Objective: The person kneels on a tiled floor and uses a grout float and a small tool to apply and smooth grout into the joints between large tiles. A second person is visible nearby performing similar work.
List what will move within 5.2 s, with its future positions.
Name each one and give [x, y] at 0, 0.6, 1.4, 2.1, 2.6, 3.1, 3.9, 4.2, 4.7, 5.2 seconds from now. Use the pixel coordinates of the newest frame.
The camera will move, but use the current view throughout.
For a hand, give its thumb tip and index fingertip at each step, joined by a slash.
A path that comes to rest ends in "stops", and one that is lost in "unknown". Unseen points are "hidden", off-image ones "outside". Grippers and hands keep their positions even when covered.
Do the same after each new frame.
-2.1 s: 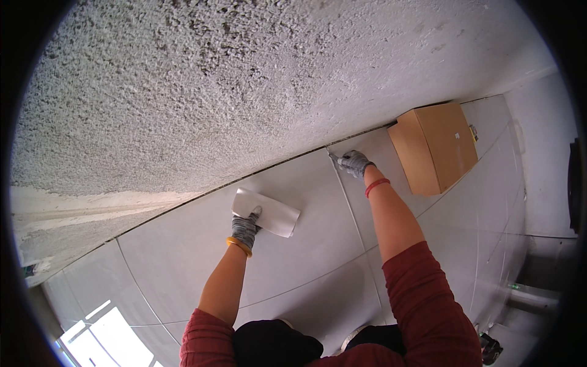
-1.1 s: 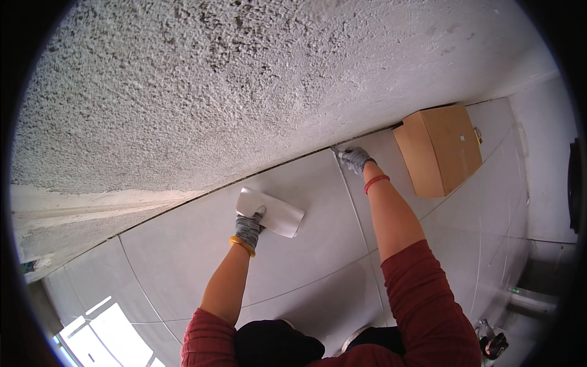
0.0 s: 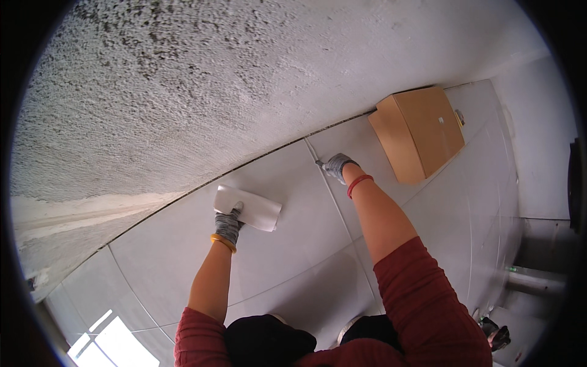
white rectangular card: [249, 208] [242, 206] [236, 202] [234, 200] stops
small metal grout smoothing tool: [324, 167] [332, 196] [342, 227] [347, 236] [348, 240] [351, 243] [351, 245] [351, 246] [353, 250] [359, 263]
left hand: [242, 202]/[231, 195] [236, 200]/[227, 193] [232, 198]/[224, 192] [230, 197]/[222, 190] stops
right hand: [320, 164]/[334, 173] [328, 190]/[342, 201] [341, 224]/[349, 233] [349, 234]/[352, 242] [350, 236]/[356, 245] [350, 239]/[356, 249] [352, 245]/[354, 248] [353, 246]/[354, 248] [355, 251]/[357, 254] [361, 264]/[364, 267]

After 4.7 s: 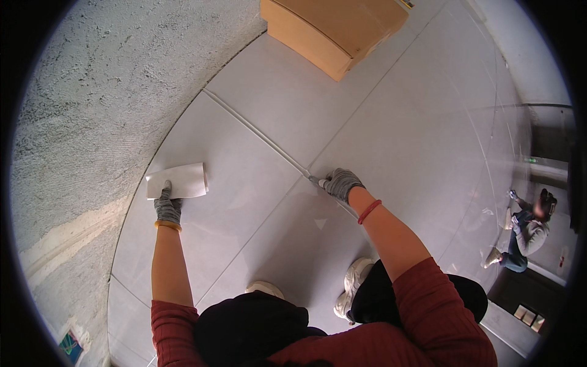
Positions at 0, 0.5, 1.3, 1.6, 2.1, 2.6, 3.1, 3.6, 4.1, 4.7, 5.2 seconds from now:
white rectangular card: [176, 182] [177, 183] [169, 178] [164, 182] [248, 195] [367, 252] [372, 262] [369, 250] [315, 252] stops
small metal grout smoothing tool: [320, 183] [335, 195] [371, 234] [375, 237] [394, 254] [405, 259] [388, 270] [392, 273] [377, 251] [376, 247] [384, 250]
left hand: [169, 181]/[164, 178] [168, 183]/[165, 180] [159, 178]/[164, 177] [155, 181]/[160, 179] [244, 183]/[239, 167] [374, 244]/[369, 233] [375, 257]/[373, 251] [368, 246]/[366, 240] [315, 246]/[306, 236] stops
right hand: [321, 182]/[328, 185] [336, 195]/[344, 197] [374, 236]/[376, 240] [380, 240]/[381, 242] [398, 260]/[398, 259] [406, 262]/[403, 264] [392, 273]/[388, 272] [391, 274]/[390, 274] [378, 247]/[377, 258] [376, 242]/[373, 255] [384, 248]/[383, 258]

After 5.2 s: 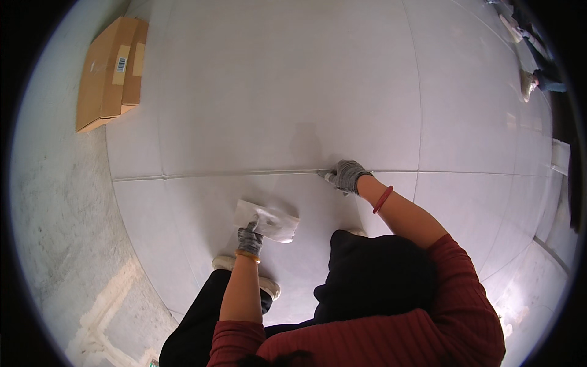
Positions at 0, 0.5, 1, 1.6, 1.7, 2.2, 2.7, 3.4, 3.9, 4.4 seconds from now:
white rectangular card: [267, 221] [263, 222] [256, 221] [253, 221] [252, 221] [249, 222] stops
small metal grout smoothing tool: [328, 176] [353, 173] [375, 173] [398, 173] [400, 173] [409, 174] [414, 173] [419, 173] [425, 174] [444, 174]
left hand: [256, 217]/[249, 211] [253, 216]/[248, 216] [247, 217]/[241, 212] [243, 216]/[239, 213] [243, 216]/[239, 212] [240, 215]/[238, 212] stops
right hand: [322, 175]/[337, 185] [347, 174]/[365, 181] [375, 175]/[387, 179] [396, 173]/[410, 177] [398, 174]/[413, 180] [410, 175]/[423, 179] [417, 173]/[427, 177] [420, 174]/[430, 177] [427, 175]/[437, 178] [447, 175]/[455, 175]

